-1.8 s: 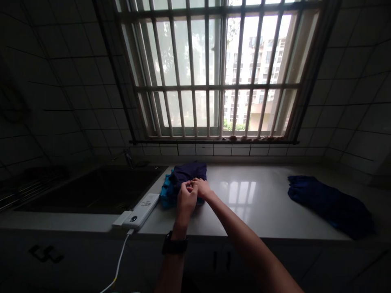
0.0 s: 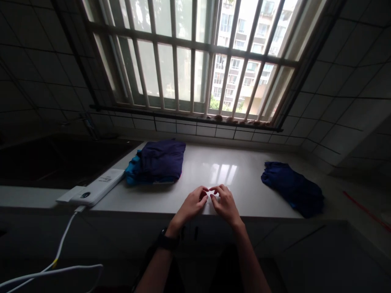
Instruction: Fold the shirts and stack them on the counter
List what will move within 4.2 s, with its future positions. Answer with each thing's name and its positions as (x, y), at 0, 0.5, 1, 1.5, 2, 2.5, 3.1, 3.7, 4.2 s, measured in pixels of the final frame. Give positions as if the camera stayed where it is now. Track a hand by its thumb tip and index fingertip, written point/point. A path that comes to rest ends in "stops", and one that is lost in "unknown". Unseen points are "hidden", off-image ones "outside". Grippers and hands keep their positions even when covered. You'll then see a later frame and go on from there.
blue polo shirt with striped trim: (292, 187) (292, 187) (282, 180) (291, 176) (264, 155) (230, 186) (229, 185) (232, 187) (228, 184)
left hand: (207, 196)/(208, 193) (205, 190)/(201, 191) (205, 194)/(203, 196) (206, 194)/(203, 195) (208, 193)/(204, 193) (206, 193)/(206, 189) (208, 196)/(207, 194) (213, 174)/(213, 172) (208, 170)/(209, 166)
right hand: (211, 195)/(207, 192) (209, 195)/(207, 191) (290, 182)/(294, 182) (304, 139)/(301, 144) (292, 69)/(289, 82) (242, 168)/(248, 169) (223, 192)/(227, 184) (218, 183)/(224, 179) (221, 190)/(225, 185)

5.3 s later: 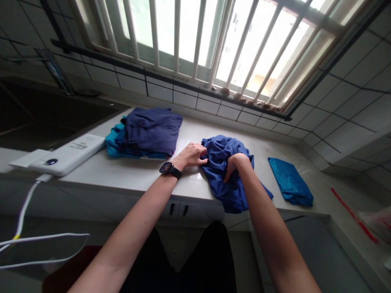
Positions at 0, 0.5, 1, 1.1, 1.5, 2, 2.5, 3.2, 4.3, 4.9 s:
blue polo shirt with striped trim: (227, 171) (235, 140) (245, 152) (247, 152) (236, 163) (237, 154) (233, 136) (216, 174) (212, 173) (212, 175)
left hand: (205, 159)/(203, 158) (202, 153)/(203, 146) (200, 146)/(203, 147) (197, 142)/(200, 142) (201, 144)/(200, 142) (209, 151)/(205, 144) (201, 141)/(202, 143) (204, 151)/(209, 147) (204, 147)/(202, 143) (206, 153)/(207, 144)

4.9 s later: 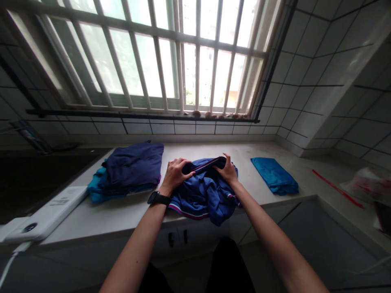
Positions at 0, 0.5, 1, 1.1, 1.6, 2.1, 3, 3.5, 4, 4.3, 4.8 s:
blue polo shirt with striped trim: (203, 190) (203, 190) (203, 191) (203, 190) (203, 190) (203, 190) (202, 190) (202, 191) (202, 191) (203, 200) (201, 198)
left hand: (192, 171)/(191, 163) (191, 171)/(193, 168) (186, 161)/(187, 162) (188, 163)/(187, 160) (189, 169)/(191, 166) (190, 167)/(189, 166) (191, 168)/(189, 166) (192, 169)/(188, 166) (191, 173)/(191, 169) (193, 180)/(187, 184) (190, 148)/(183, 148)
right hand: (215, 166)/(220, 155) (220, 161)/(219, 162) (214, 166)/(214, 166) (217, 164)/(216, 165) (218, 163)/(217, 165) (217, 163)/(217, 165) (217, 163)/(216, 164) (216, 163)/(216, 163) (210, 170)/(213, 165) (211, 176)/(210, 173) (224, 124)/(224, 125)

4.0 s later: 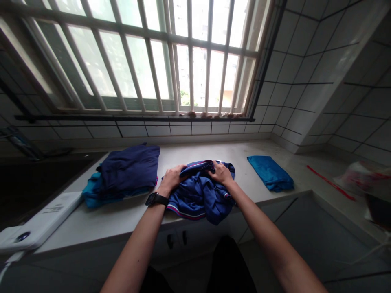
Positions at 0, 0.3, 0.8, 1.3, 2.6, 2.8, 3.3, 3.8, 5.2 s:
blue polo shirt with striped trim: (200, 191) (201, 200) (198, 198) (203, 194) (198, 202) (202, 204) (201, 203) stops
left hand: (188, 174)/(188, 170) (190, 181)/(185, 185) (185, 150)/(179, 150) (159, 133)/(157, 135) (187, 175)/(188, 170) stops
right hand: (207, 170)/(210, 165) (209, 176)/(208, 173) (218, 125)/(219, 125) (225, 129)/(223, 127) unknown

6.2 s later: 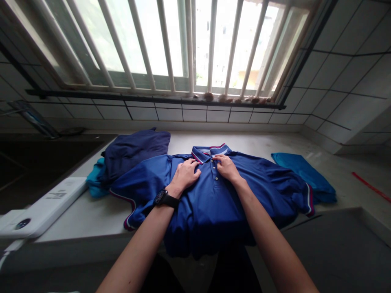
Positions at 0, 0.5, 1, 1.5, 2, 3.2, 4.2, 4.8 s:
right hand: (218, 164)/(209, 160) (216, 164)/(209, 162) (218, 163)/(212, 163) (219, 163)/(212, 159) (225, 163)/(217, 156) (289, 186)/(291, 179) (282, 170)/(287, 157) (283, 177)/(274, 176)

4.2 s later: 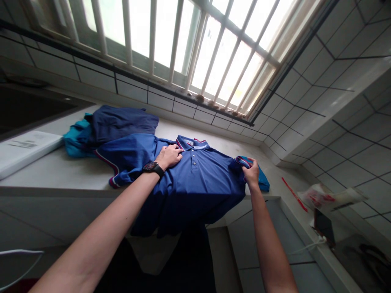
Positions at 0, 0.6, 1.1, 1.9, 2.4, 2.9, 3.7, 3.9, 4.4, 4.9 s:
blue polo shirt with striped trim: (188, 183) (188, 183) (188, 183) (188, 183) (188, 184) (188, 183) (186, 181) (189, 181) (195, 184) (196, 184)
left hand: (181, 155)/(183, 151) (181, 155)/(183, 152) (181, 154)/(183, 152) (181, 154)/(183, 152) (181, 154)/(183, 152) (181, 154)/(183, 152) (180, 155)/(182, 152) (182, 155)/(184, 155) (117, 159)/(106, 159) (160, 146)/(149, 144)
right hand: (242, 166)/(246, 159) (241, 172)/(236, 170) (242, 166)/(239, 167) (241, 171)/(238, 171) (242, 160)/(236, 164) (235, 167)/(234, 166) (226, 166)/(224, 162) stops

